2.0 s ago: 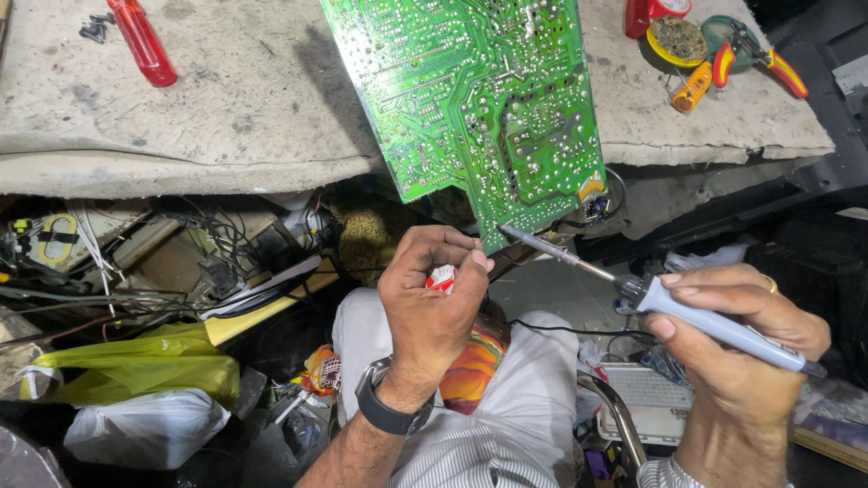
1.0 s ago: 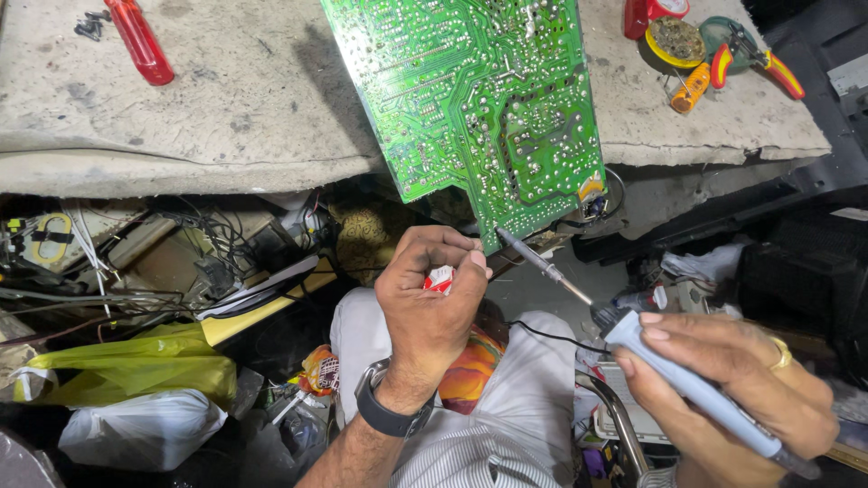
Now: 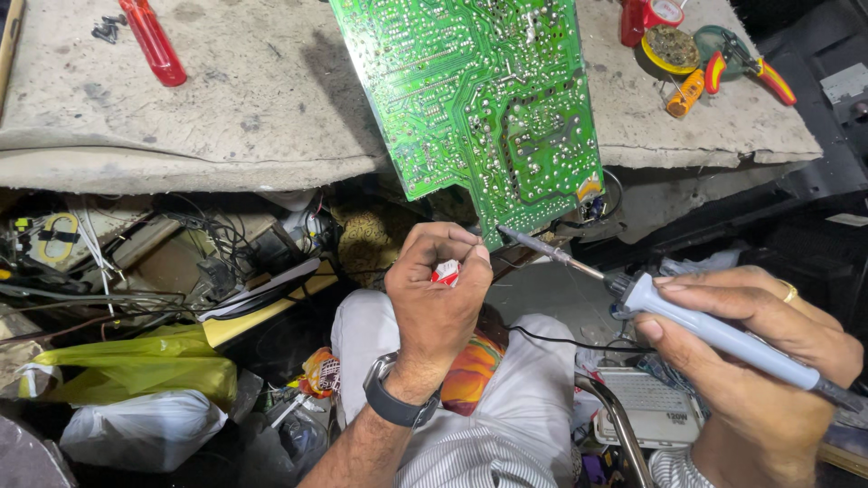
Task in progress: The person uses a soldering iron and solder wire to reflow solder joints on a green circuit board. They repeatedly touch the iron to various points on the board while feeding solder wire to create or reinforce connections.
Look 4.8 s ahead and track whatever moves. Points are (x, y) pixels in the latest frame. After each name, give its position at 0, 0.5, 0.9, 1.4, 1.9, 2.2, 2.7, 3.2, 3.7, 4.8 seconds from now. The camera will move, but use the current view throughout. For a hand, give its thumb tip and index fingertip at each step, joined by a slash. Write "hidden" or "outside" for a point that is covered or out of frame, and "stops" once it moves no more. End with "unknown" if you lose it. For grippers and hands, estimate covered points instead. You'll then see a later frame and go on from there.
soldering iron with blue-grey handle: (625, 289) (618, 296) (749, 274) (766, 295) (763, 290) (739, 278) (713, 262) (707, 250) (702, 239) (693, 229)
red and white solder wire pack: (446, 274) (444, 278) (434, 287) (431, 299) (408, 320) (397, 311) (402, 301) (404, 294) (404, 294) (414, 301)
left hand: (479, 252)/(471, 258) (477, 256)/(471, 261) (472, 265)/(469, 272) (465, 276)/(466, 280) (436, 304)/(439, 309) (421, 291)/(424, 294) (432, 280)/(433, 283) (435, 272)/(434, 274) (434, 274)/(435, 278) (441, 284)/(443, 285)
right hand: (641, 322)/(671, 285) (640, 328)/(663, 288) (752, 317)/(782, 301) (780, 335)/(807, 330) (788, 321)/(780, 317) (786, 299)/(759, 300) (759, 271)/(735, 277) (745, 264)/(730, 263) (741, 253)/(728, 250) (728, 246)/(721, 237)

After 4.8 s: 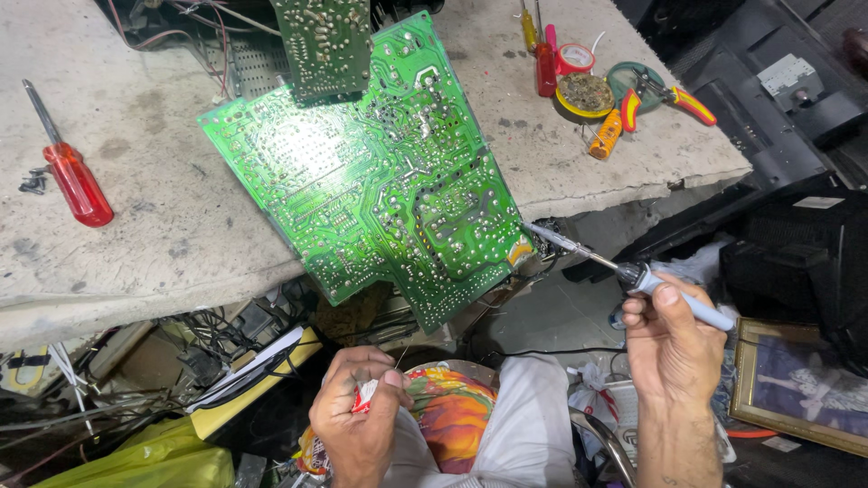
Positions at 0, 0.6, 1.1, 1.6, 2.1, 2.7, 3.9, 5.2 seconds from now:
soldering iron with blue-grey handle: (633, 275) (636, 272) (644, 270) (634, 267) (621, 263) (598, 187) (572, 168) (593, 151)
red and white solder wire pack: (365, 396) (354, 397) (267, 401) (264, 413) (256, 412) hidden hidden hidden
left hand: (392, 372)/(393, 373) (380, 371)/(384, 371) (287, 357)/(286, 351) (289, 372)/(290, 365) (285, 366)/(286, 368) (365, 281)/(346, 268) (282, 272)/(262, 243) (345, 185)/(340, 182)
right hand: (667, 292)/(662, 280) (668, 290)/(666, 273) (680, 291)/(669, 273) (670, 288)/(659, 275) (658, 279)/(644, 271) (652, 177)/(643, 198) (622, 149)/(620, 182) (643, 144)/(631, 153)

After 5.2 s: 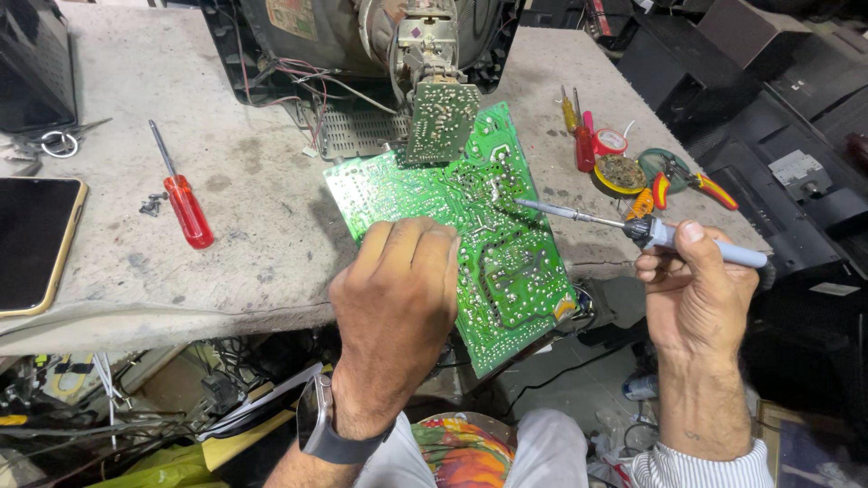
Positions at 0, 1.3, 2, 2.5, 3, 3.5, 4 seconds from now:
soldering iron with blue-grey handle: (644, 230) (659, 239) (704, 271) (721, 295) (722, 306) (713, 307) (735, 317)
red and white solder wire pack: hidden hidden (324, 341) (295, 332) (267, 290) (273, 270) (264, 247)
left hand: (452, 244)/(448, 242) (454, 249)/(447, 246) (358, 297)/(337, 297) (329, 294)/(309, 298) (298, 254)/(289, 255) (300, 235)/(294, 234) (292, 214)/(286, 215)
right hand: (692, 229)/(679, 236) (709, 238)/(688, 246) (752, 275)/(735, 291) (766, 303)/(747, 313) (768, 317)/(749, 326) (756, 314)/(735, 324) (778, 339)/(753, 346)

